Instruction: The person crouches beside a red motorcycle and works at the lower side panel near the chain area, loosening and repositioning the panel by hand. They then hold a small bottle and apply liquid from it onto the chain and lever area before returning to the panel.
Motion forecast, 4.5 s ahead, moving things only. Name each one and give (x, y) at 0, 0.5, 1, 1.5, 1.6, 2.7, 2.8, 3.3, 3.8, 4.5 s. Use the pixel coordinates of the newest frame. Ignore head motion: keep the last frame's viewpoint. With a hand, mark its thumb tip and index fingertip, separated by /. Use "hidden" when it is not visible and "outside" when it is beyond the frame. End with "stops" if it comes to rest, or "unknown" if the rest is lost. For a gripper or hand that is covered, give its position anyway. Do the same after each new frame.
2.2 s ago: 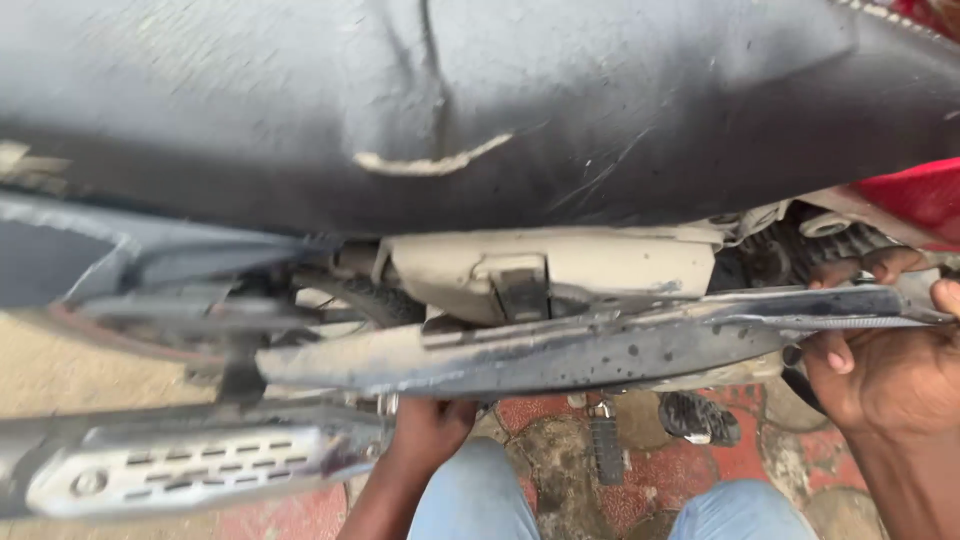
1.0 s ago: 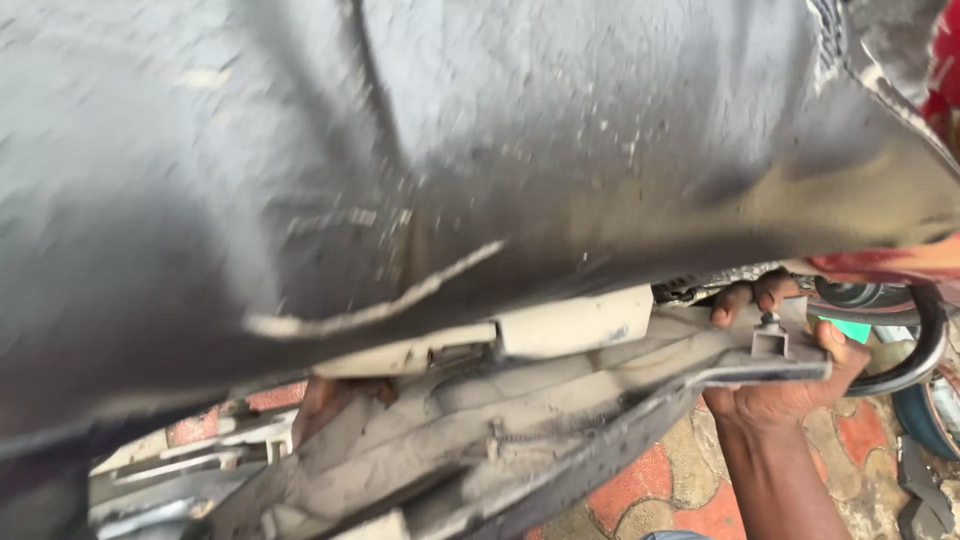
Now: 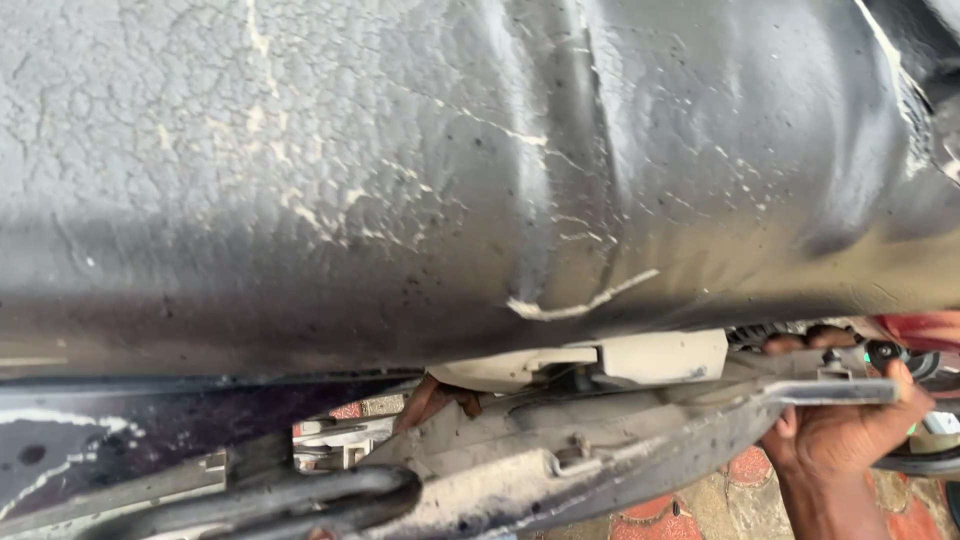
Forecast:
black and silver motorcycle side panel: (615, 457) (550, 382) (514, 367) (508, 372) (509, 367) (482, 363) (485, 369) (490, 371) (485, 368) (476, 363)
key with black head: hidden hidden hidden hidden hidden (526, 419) (531, 438) (536, 415) (534, 409) (538, 400)
left hand: (472, 447)/(470, 412) (447, 429)/(451, 410) (435, 424)/(433, 407) (441, 423)/(445, 404) (445, 422)/(450, 404) (423, 414)/(429, 403) (436, 417)/(441, 401) (442, 413)/(443, 397) (448, 414)/(450, 398) (452, 408)/(444, 387)
right hand: (911, 376)/(823, 368) (625, 440)/(627, 431) (568, 421)/(566, 449) (571, 419)/(557, 439) (573, 418)/(556, 439) (557, 454)/(548, 470) (558, 481)/(554, 448) (561, 449)/(567, 429) (557, 438)/(569, 432) (571, 422)/(560, 431)

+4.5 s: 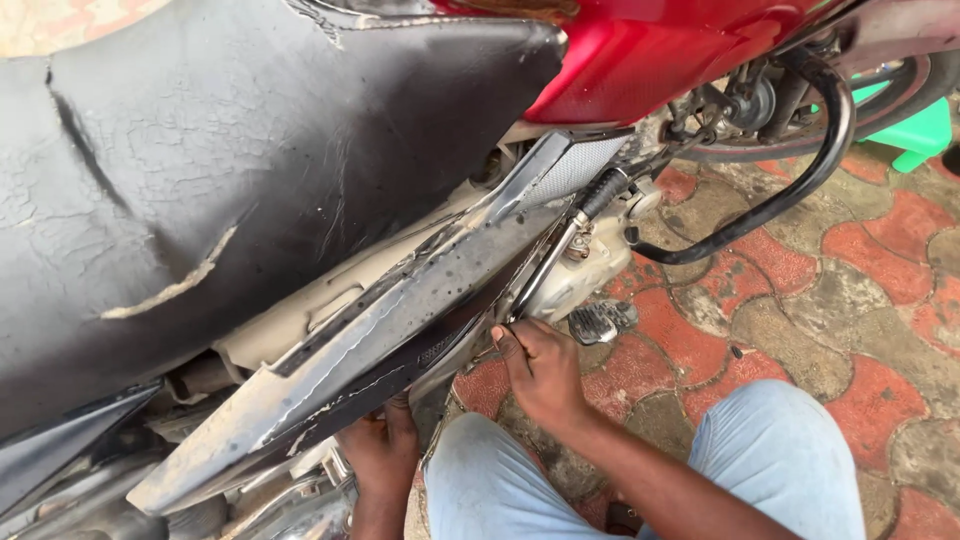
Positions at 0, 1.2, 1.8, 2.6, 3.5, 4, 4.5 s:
black and silver motorcycle side panel: (398, 333) hidden (309, 354) (371, 323) (386, 314) (385, 312) (380, 308)
key with black head: (507, 324) (677, 412) stops
small metal key: hidden hidden hidden (520, 347) (476, 318) (481, 317) (481, 304)
right hand: (504, 328)/(503, 340) (745, 404)/(753, 398) (752, 357)/(755, 353) (585, 368)/(583, 350) (483, 370)/(490, 361) (485, 358)/(483, 354) (483, 344)/(482, 357)

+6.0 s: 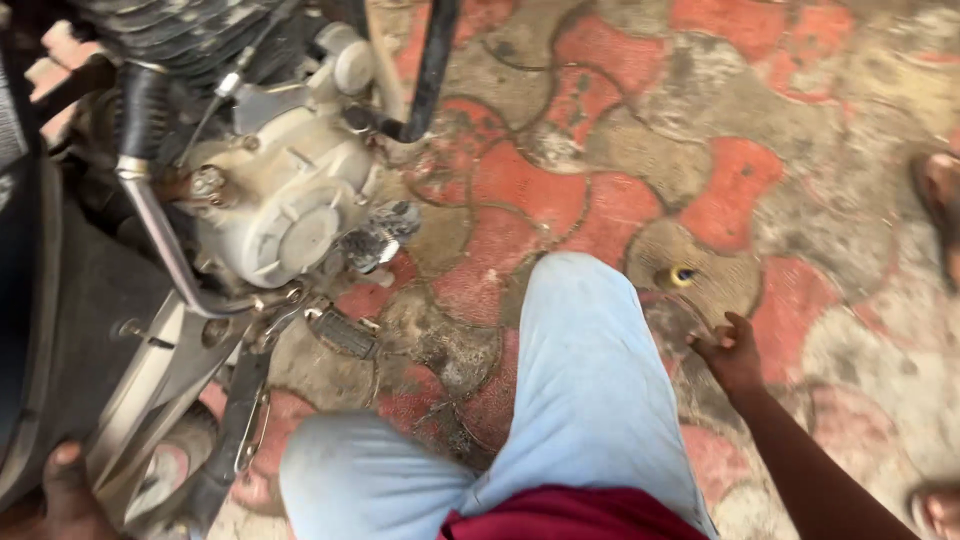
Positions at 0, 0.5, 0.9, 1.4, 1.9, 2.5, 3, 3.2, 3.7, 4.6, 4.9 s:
black and silver motorcycle side panel: (45, 315) outside outside outside stops
small yellow oil bottle with dark nozzle: (677, 278) (619, 242) (265, 297) (79, 389) (68, 394) (74, 391) (69, 392) (74, 398) (81, 395) (198, 367) (259, 365)
small metal key: (154, 341) (155, 327) (155, 313) (156, 291) (153, 281) (160, 274) (160, 275) (160, 276) (148, 278) stops
left hand: (61, 454)/(30, 449) (70, 497)/(51, 524) (65, 397)/(123, 366) (85, 362)/(110, 349) (75, 361)/(103, 360) (74, 356)/(110, 342) (77, 362)/(115, 344) (79, 361)/(124, 343) (71, 362)/(120, 349) (45, 376)/(101, 373) (59, 359)/(113, 343)
right hand: (695, 339)/(727, 317) (607, 238)/(620, 233) (289, 301)/(250, 195) (125, 404)/(66, 350) (118, 406)/(44, 361) (131, 399)/(44, 361) (128, 397)/(36, 363) (133, 401)/(46, 369) (126, 403)/(60, 365) (208, 381)/(201, 326) (273, 374)/(261, 322)

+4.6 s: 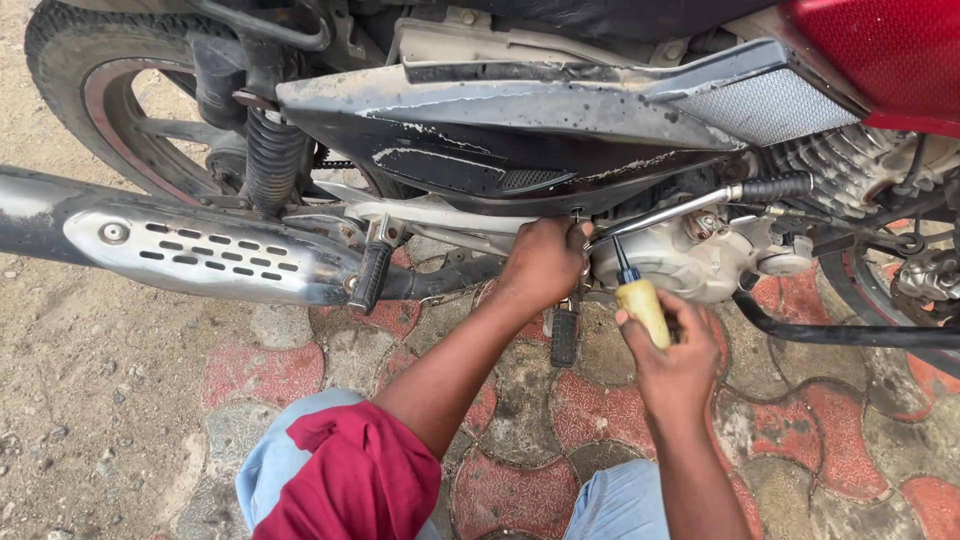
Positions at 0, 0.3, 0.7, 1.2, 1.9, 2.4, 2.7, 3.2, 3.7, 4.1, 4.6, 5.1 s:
black and silver motorcycle side panel: (547, 138) (547, 138) (547, 138) (547, 138) (559, 100) (558, 152) (552, 146) (562, 147) (562, 147) (562, 147) (571, 118) (577, 115)
small yellow oil bottle with dark nozzle: (642, 309) (656, 345) (661, 355) (649, 350) (652, 347) (714, 336) (671, 333) (615, 275) (614, 264) (615, 263) (642, 368) (647, 385)
small metal key: (578, 219) (576, 215) (577, 218) (581, 220) (587, 207) (591, 232) (582, 223) (585, 226) (583, 220) (582, 220) (591, 219) (597, 215)
left hand: (592, 223)/(576, 241) (585, 219)/(590, 238) (590, 230)/(576, 246) (589, 232)/(589, 239) (578, 204)/(590, 229) (586, 241)/(606, 258) (574, 235)/(594, 248) (576, 233)/(589, 246) (577, 228)/(587, 239) (577, 226)/(588, 236) (584, 223)/(594, 233) (589, 218)/(601, 223)
right hand: (622, 314)/(651, 294) (638, 352)/(661, 327) (642, 362)/(666, 336) (630, 354)/(656, 332) (637, 352)/(662, 330) (710, 340)/(723, 317) (662, 335)/(677, 313) (614, 271)/(617, 277) (609, 259)/(619, 267) (608, 258)/(623, 262) (640, 365)/(640, 355) (640, 384)/(643, 370)

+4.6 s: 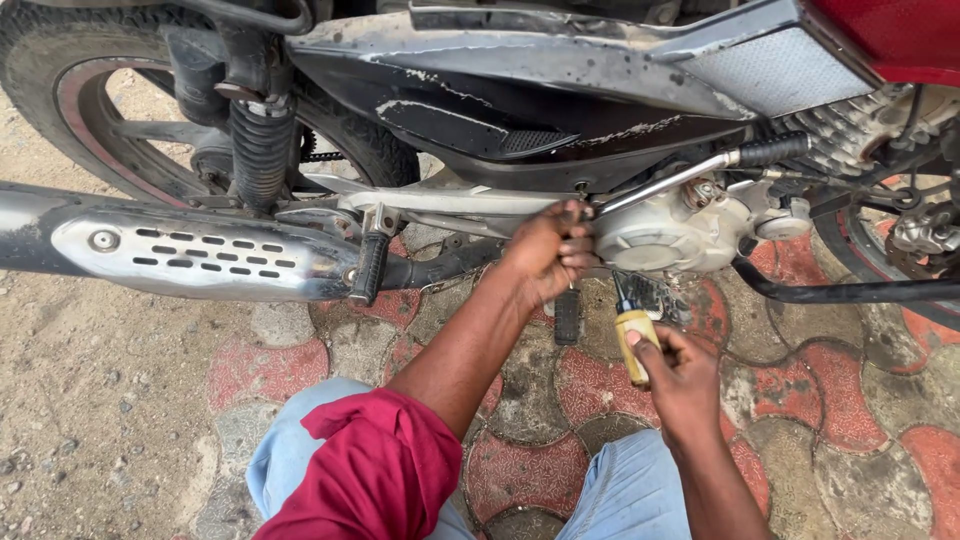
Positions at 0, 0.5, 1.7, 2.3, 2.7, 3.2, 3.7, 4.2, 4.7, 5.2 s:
black and silver motorcycle side panel: (555, 93) (561, 89) (545, 114) (549, 150) (538, 137) (562, 134) (568, 137) (561, 128) (557, 128) (559, 136)
small yellow oil bottle with dark nozzle: (638, 342) (643, 358) (627, 389) (645, 421) (667, 410) (667, 410) (667, 410) (667, 410) hidden hidden
small metal key: (581, 197) (585, 192) (589, 207) (587, 213) (586, 216) (585, 220) stops
left hand: (573, 200)/(583, 210) (578, 195)/(590, 200) (578, 198)/(592, 228) (594, 216)/(584, 249) (529, 206)/(428, 169) (506, 196)/(469, 169) (514, 197)/(467, 165) (516, 199)/(466, 166) (511, 197)/(457, 161) (514, 202)/(467, 167)
right hand: (635, 339)/(634, 329) (637, 358)/(638, 344) (626, 397)/(627, 373) (627, 420)/(659, 417) (599, 311)/(606, 294) (577, 227)/(575, 237) (586, 239)/(565, 238) (584, 228)/(568, 256) (584, 223)/(570, 247) (583, 240)/(585, 252)

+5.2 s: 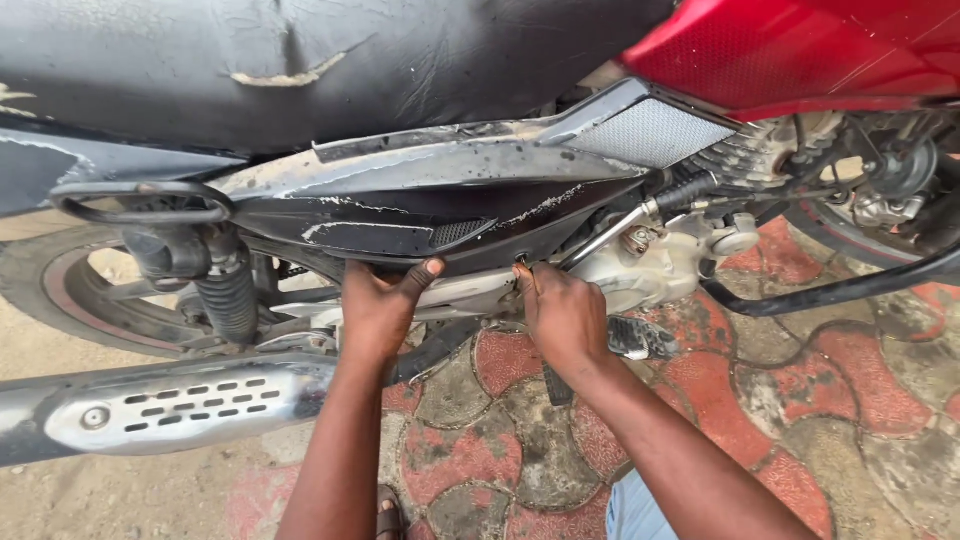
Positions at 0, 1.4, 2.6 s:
right hand: (525, 277)/(532, 287) (523, 266)/(514, 283) (520, 271)/(510, 295)

